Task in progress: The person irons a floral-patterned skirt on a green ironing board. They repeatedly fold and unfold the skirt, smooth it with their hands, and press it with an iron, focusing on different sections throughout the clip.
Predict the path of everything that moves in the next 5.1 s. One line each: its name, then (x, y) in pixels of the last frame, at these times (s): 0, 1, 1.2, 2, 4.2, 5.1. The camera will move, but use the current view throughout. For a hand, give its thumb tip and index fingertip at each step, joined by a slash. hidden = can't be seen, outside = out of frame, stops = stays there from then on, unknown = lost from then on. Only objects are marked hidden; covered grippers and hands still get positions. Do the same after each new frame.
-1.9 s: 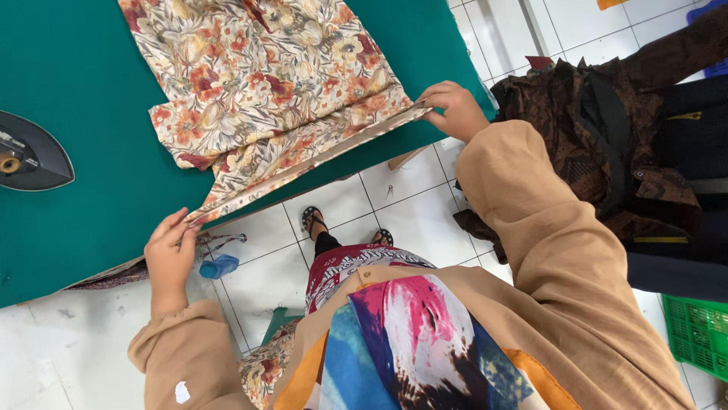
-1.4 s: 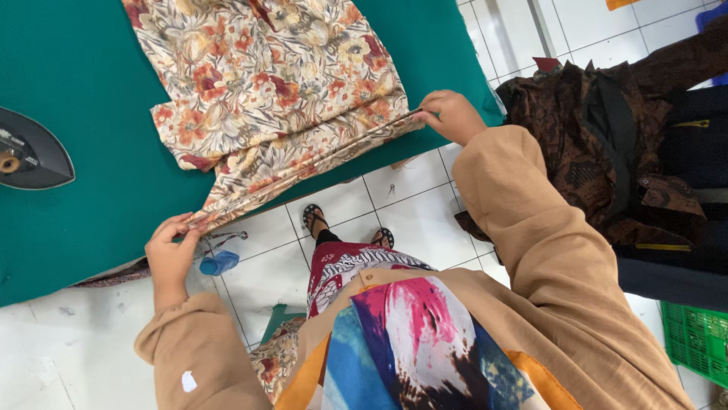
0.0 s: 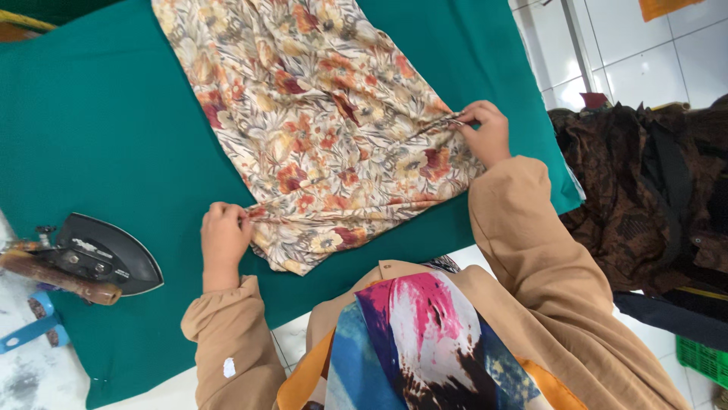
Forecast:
floral-patterned skirt: (316, 128) (330, 120) (326, 117) (328, 136) (517, 369) (373, 347)
left hand: (246, 219)/(242, 215) (254, 214)/(248, 208) (255, 209)/(244, 201) (199, 282)/(202, 280) outside unknown
right hand: (455, 123)/(460, 121) (472, 112)/(475, 110) (471, 110)/(474, 109) (524, 177)/(535, 183) outside (702, 250)/(716, 250)

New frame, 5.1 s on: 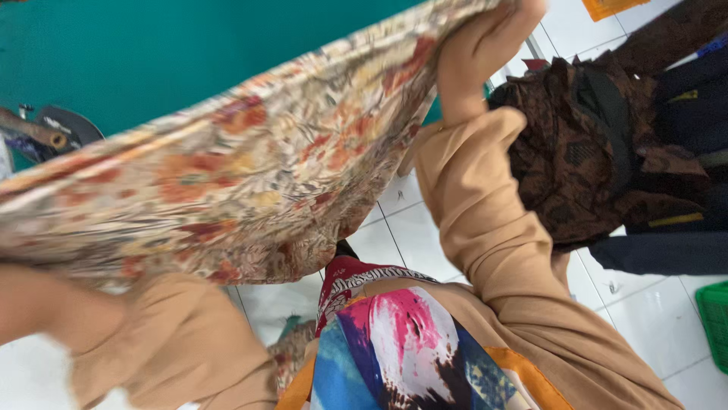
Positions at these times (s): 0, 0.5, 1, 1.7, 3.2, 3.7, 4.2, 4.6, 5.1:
floral-patterned skirt: (273, 165) (252, 92) (235, 34) (269, 92) (296, 108) (290, 105) (283, 103) (277, 114) (281, 116)

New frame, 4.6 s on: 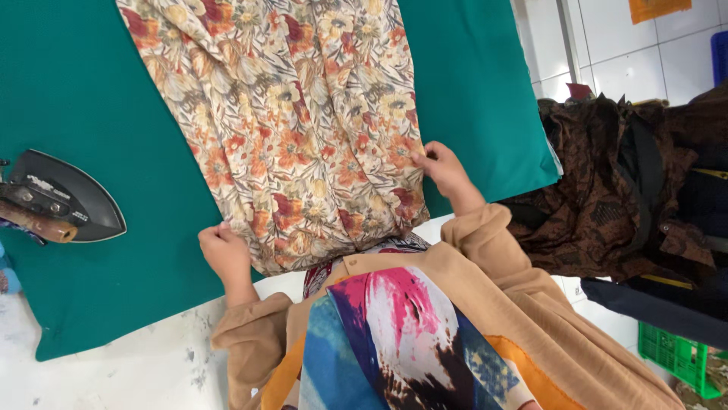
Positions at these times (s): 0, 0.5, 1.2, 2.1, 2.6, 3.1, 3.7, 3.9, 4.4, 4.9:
floral-patterned skirt: (293, 125) (298, 128) (294, 142) (294, 138) (307, 137) (300, 109) (287, 94) (289, 91) (293, 95) (289, 99)
left hand: (227, 219)/(223, 226) (221, 217)/(219, 228) (232, 258)/(231, 265) (234, 235)/(215, 235) (225, 238)/(229, 242) (232, 231)/(217, 233) (141, 44)/(124, 52) (125, 1)/(99, 3) outside (100, 1)/outside
right hand: (411, 152)/(415, 153) (424, 147)/(423, 148) (439, 181)/(441, 187) (417, 165)/(416, 167) (435, 161)/(437, 163) (441, 156)/(436, 164) outside outside outside unknown

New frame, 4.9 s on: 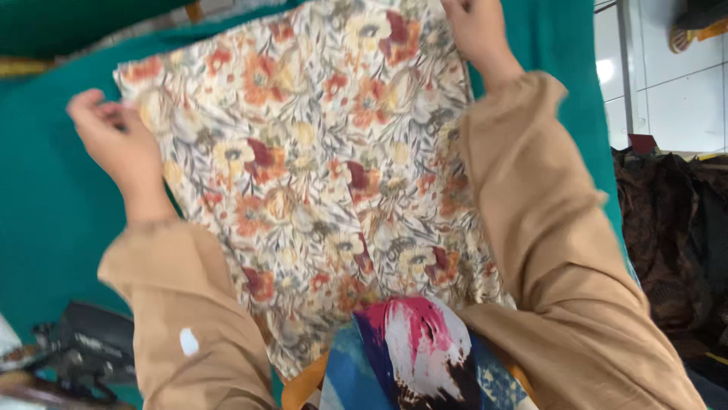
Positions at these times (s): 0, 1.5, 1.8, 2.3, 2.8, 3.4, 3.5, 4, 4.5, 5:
floral-patterned skirt: (330, 171) (370, 214) (360, 213) (353, 215) (347, 220) (349, 167) stops
black iron with wooden handle: (89, 351) (89, 351) (89, 351) (89, 351) (89, 351) (89, 351) (89, 351) (89, 351) (89, 351) (98, 328)
left hand: (129, 109)/(103, 96) (304, 336)/(300, 340) (279, 341)/(278, 345) (301, 339)/(297, 344) (282, 353)/(278, 355) (303, 341)/(286, 333) (354, 305)/(334, 293) (286, 303)/(253, 284) (305, 280)/(261, 262) (85, 348)/(86, 338)

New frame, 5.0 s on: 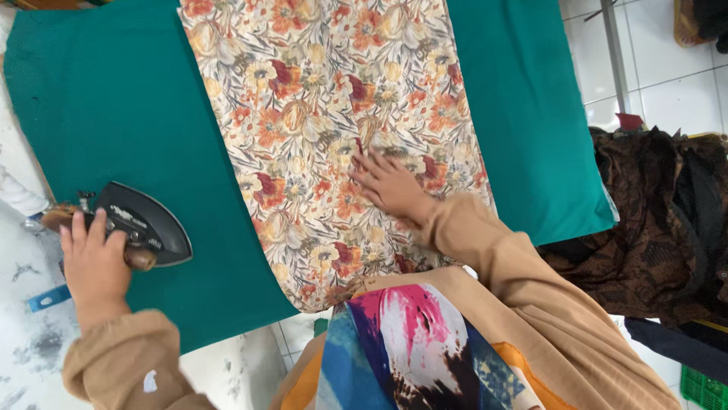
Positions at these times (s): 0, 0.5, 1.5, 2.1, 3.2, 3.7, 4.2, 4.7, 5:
black iron with wooden handle: (131, 230) (331, 227) (297, 211) (209, 81) (319, 219) (306, 11) (336, 155) (354, 204) (344, 41)
left hand: (119, 247)/(120, 239) (350, 249)/(349, 205) (310, 218)/(295, 203) (216, 73)/(184, 40) (329, 230)/(315, 221) (315, 10)/outside (342, 169)/(339, 159) (369, 223)/(359, 208) (356, 44)/(343, 11)
right hand: (365, 191)/(352, 169) (365, 137)/(352, 115) (372, 5)/outside (381, 5)/outside unknown

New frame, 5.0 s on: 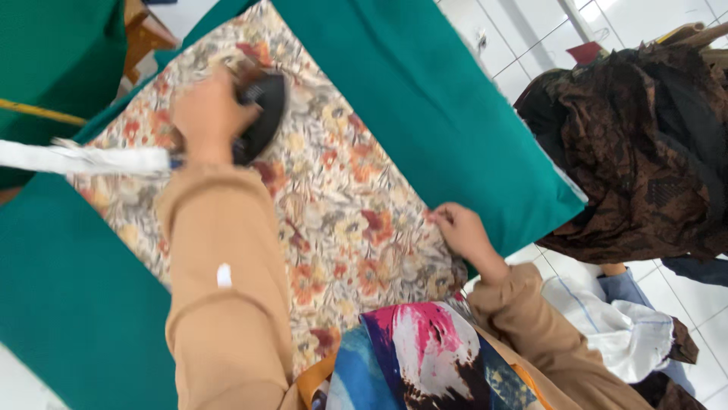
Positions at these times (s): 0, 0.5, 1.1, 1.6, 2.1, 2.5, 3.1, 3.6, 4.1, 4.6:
floral-patterned skirt: (301, 199) (301, 199) (301, 199) (301, 199) (301, 199) (301, 199) (301, 199) (301, 199) (289, 211) (290, 207)
black iron with wooden handle: (245, 114) (343, 197) (267, 72) (405, 213) (264, 342) (373, 276) (311, 308) (127, 363) stops
left hand: (257, 112)/(228, 89) (358, 188)/(344, 174) (278, 62)/(245, 33) (432, 225)/(407, 190) (276, 370)/(270, 353) (389, 298)/(386, 288) (321, 334)/(319, 317) (194, 377)/(188, 369) (263, 339)/(260, 341) (269, 332)/(268, 334)
right hand: (432, 219)/(435, 218) (439, 256)/(442, 260) (431, 266)/(437, 256) (441, 257)/(448, 253) (429, 268)/(441, 267) (448, 269)/(461, 261) (447, 256)/(442, 249) (432, 200)/(444, 190) (448, 189)/(456, 191) (450, 190)/(455, 193)

